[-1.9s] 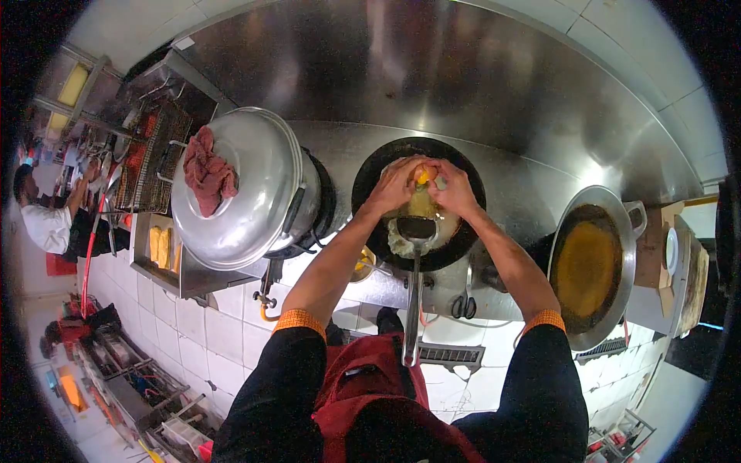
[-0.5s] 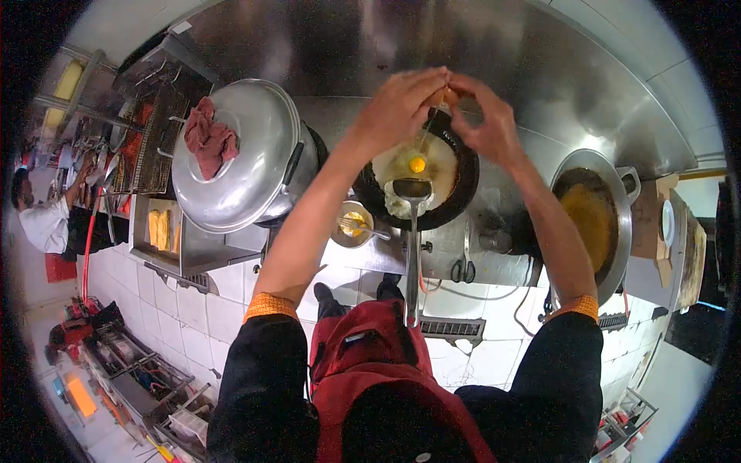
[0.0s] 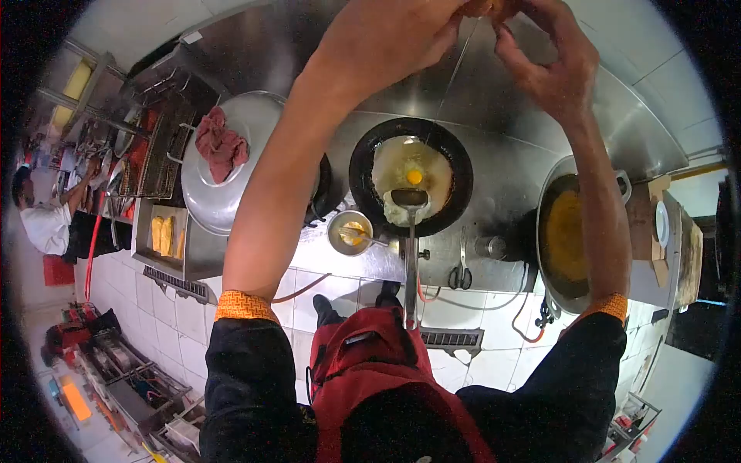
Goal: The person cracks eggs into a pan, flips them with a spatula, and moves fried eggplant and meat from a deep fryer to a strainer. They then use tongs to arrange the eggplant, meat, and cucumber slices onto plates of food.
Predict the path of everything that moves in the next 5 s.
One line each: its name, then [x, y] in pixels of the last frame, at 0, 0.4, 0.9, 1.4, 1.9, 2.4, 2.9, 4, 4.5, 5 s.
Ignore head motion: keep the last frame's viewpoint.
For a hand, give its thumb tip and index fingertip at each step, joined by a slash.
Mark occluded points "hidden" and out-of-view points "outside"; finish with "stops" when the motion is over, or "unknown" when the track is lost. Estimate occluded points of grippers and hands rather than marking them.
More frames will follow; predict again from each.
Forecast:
brown egg shell: [489, 7] outside outside [434, 107] [390, 210] [349, 254] [357, 254] [277, 323] [253, 430] hidden
metal seasoning shaker: [491, 248] [491, 248] [491, 248] [491, 248] [482, 242] [444, 132] [454, 107] [485, 232] hidden hidden
right hand: [505, 26]/outside [509, 16]/outside [514, 12]/outside [454, 121]/[458, 84] [485, 248]/[493, 226] [427, 144]/[452, 123] [420, 128]/[452, 104] [489, 236]/[494, 212] [309, 322]/[304, 301] [229, 410]/[230, 409]

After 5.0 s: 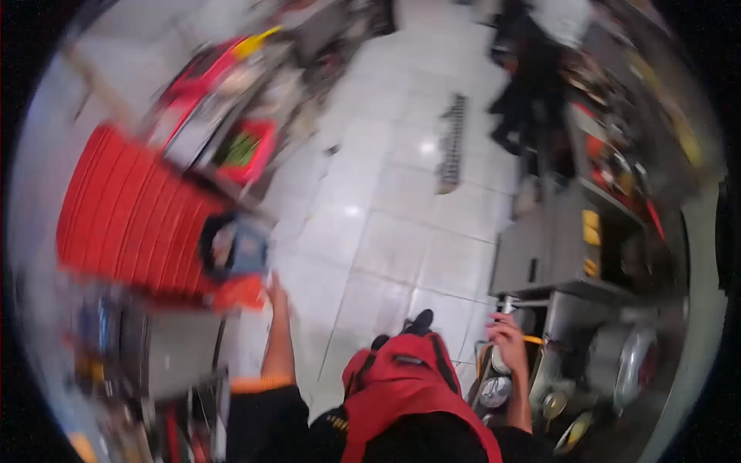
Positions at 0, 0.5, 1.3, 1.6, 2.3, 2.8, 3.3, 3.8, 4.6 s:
long-handled metal skimmer: hidden [614, 148] [615, 148] [661, 192] [658, 234] [655, 235] stops
metal tongs: hidden hidden hidden [611, 183] [611, 183] [611, 183] [616, 180] [631, 186] [631, 182]
left hand: [272, 268]/[265, 274] [399, 208]/[380, 216] [422, 131]/[413, 133] [457, 123]/[448, 120] [480, 138]/[470, 135] [495, 116]/[492, 116] [489, 114]/[481, 113] [501, 117]/[496, 117] [500, 124]/[489, 122]
right hand: [493, 331]/[489, 329] [514, 237]/[522, 220] [604, 150]/[607, 159] [645, 181]/[649, 192] [658, 223]/[654, 228] [632, 171]/[639, 179] [619, 178]/[624, 183] [635, 186]/[637, 192] [635, 182]/[638, 189]

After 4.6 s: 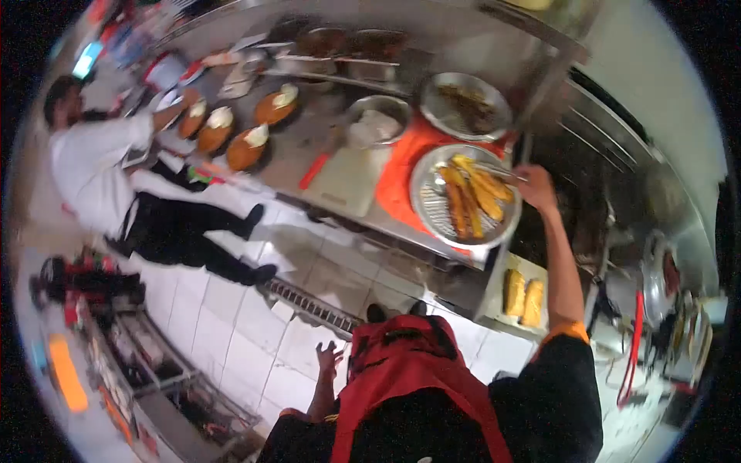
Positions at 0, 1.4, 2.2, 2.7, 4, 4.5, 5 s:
metal tongs: [498, 172] [494, 206] [503, 180] [467, 229] [224, 136] [217, 131] [212, 135]
fried eggplant piece: [455, 206] [455, 206] [455, 206] [455, 206] [217, 140] stops
left hand: [332, 340]/[320, 339] [262, 230]/[260, 225] [283, 266]/[277, 261] [293, 271]/[286, 267] [175, 222]/[176, 221] [172, 184]/[172, 184] [176, 192]/[175, 190]
right hand: [510, 173]/[517, 168] [501, 214]/[512, 207] [518, 186]/[522, 178] [478, 238]/[484, 230] [226, 124]/[226, 132] [222, 125]/[222, 119] [215, 131]/[213, 126]

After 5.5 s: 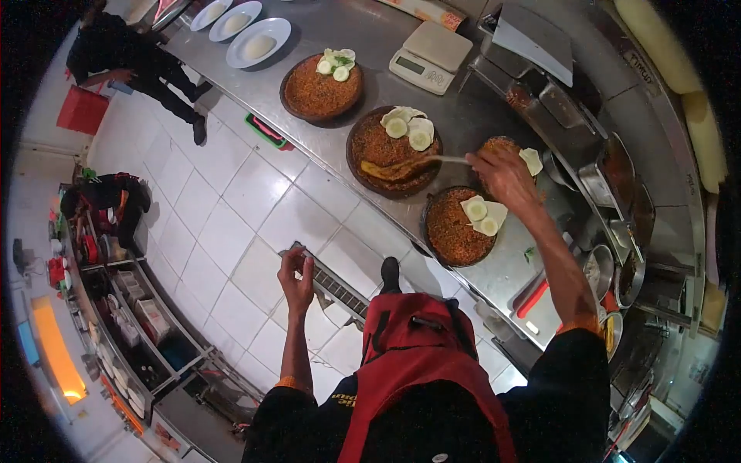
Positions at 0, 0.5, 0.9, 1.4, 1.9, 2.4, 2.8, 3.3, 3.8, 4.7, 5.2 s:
metal tongs: [442, 160] [435, 176] [585, 293] [599, 359] [611, 350] [640, 289] [378, 66] [304, 121] [332, 103] [571, 400] [575, 404]
fried eggplant piece: [595, 342] [595, 342] [595, 342] [595, 342] [600, 347] [625, 261] [352, 65] [329, 100] [327, 93] stops
left hand: [308, 254]/[305, 248] [315, 265]/[310, 257] [321, 281]/[320, 282] [396, 302]/[394, 296] [391, 319]/[384, 316] [337, 286]/[335, 282] [253, 160]/[252, 156] [274, 110]/[283, 112] [281, 116]/[282, 99] [561, 314]/[572, 296] [586, 393]/[587, 392]
right hand: [485, 171]/[473, 155] [466, 185]/[450, 168] [588, 308]/[598, 297] [597, 373]/[602, 368] [610, 364]/[615, 359] [643, 323]/[643, 309] [395, 91]/[406, 86] [310, 139]/[318, 127] [348, 108]/[351, 93] [568, 412]/[576, 409] [573, 413]/[575, 411]

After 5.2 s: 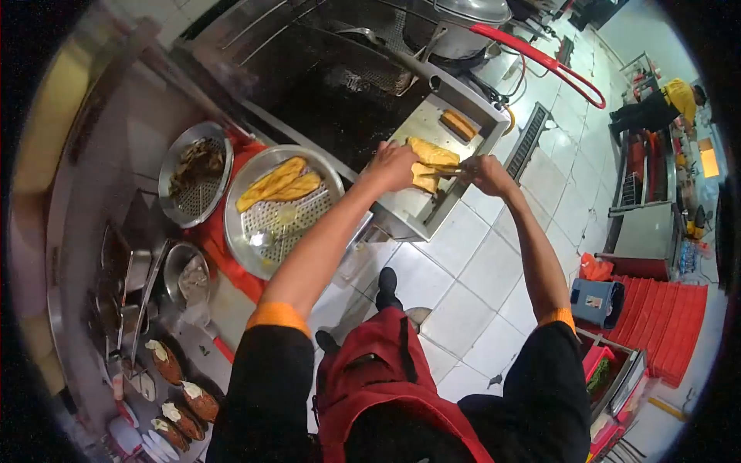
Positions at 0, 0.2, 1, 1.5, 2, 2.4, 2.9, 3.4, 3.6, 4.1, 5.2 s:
metal tongs: [446, 170] [447, 168] [434, 166] [446, 195] [172, 427] [181, 446] [177, 446] [178, 448] [174, 446] [167, 429] [462, 156]
folded yellow omelette: [424, 178] [424, 178] [425, 193] [421, 202] [170, 425] [177, 441] [174, 443] [176, 433] stops
left hand: [408, 169]/[412, 160] [407, 169]/[413, 163] [410, 188]/[409, 183] [323, 350]/[317, 332] [204, 462]/[196, 461] [182, 458]/[177, 455] [182, 451]/[179, 450] [176, 442]/[175, 440] [177, 439]/[175, 436] [158, 452]/[154, 449] [422, 149]/[426, 136]
right hand: [465, 171]/[464, 164] [466, 169]/[464, 160] [448, 159]/[439, 155] [475, 188]/[467, 179] [180, 430]/[181, 426] [184, 448]/[185, 448] [178, 447]/[178, 442] [175, 443]/[170, 441] [171, 443]/[167, 440] [172, 432]/[164, 424] [476, 163]/[478, 155]

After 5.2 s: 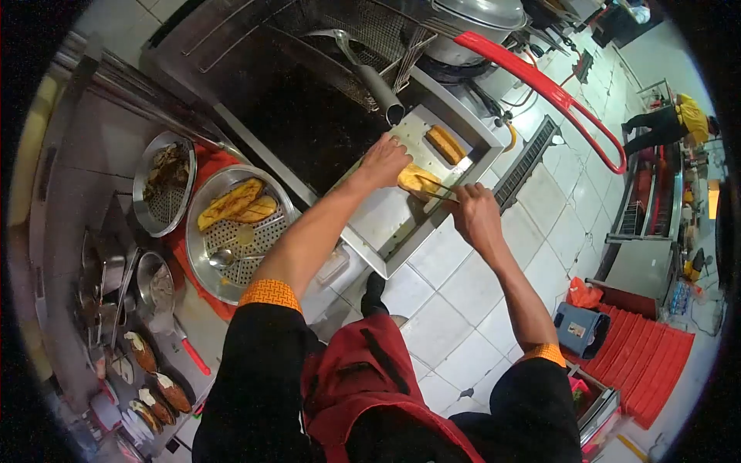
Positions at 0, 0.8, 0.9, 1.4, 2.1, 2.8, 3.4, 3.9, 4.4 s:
metal tongs: [438, 190] [442, 187] [410, 231] [143, 424] [157, 402] [157, 415] [147, 411] [387, 274] [461, 154]
folded yellow omelette: [419, 181] [371, 187] [306, 246] [148, 433] [157, 413] [152, 421] [158, 409] hidden hidden
left hand: [397, 172]/[404, 157] [342, 333]/[344, 323] [296, 385]/[300, 376] [194, 452]/[193, 447] [165, 429]/[161, 427] [163, 425]/[159, 421] [165, 420]/[159, 416] [137, 421]/[134, 417] [154, 396]/[152, 386]
right hand: [453, 200]/[457, 190] [459, 193]/[456, 179] [430, 236]/[430, 218] [138, 421]/[132, 418] [154, 396]/[149, 400] [153, 409]/[150, 411] [150, 412]/[142, 409] [392, 285]/[408, 275] [477, 156]/[477, 150]

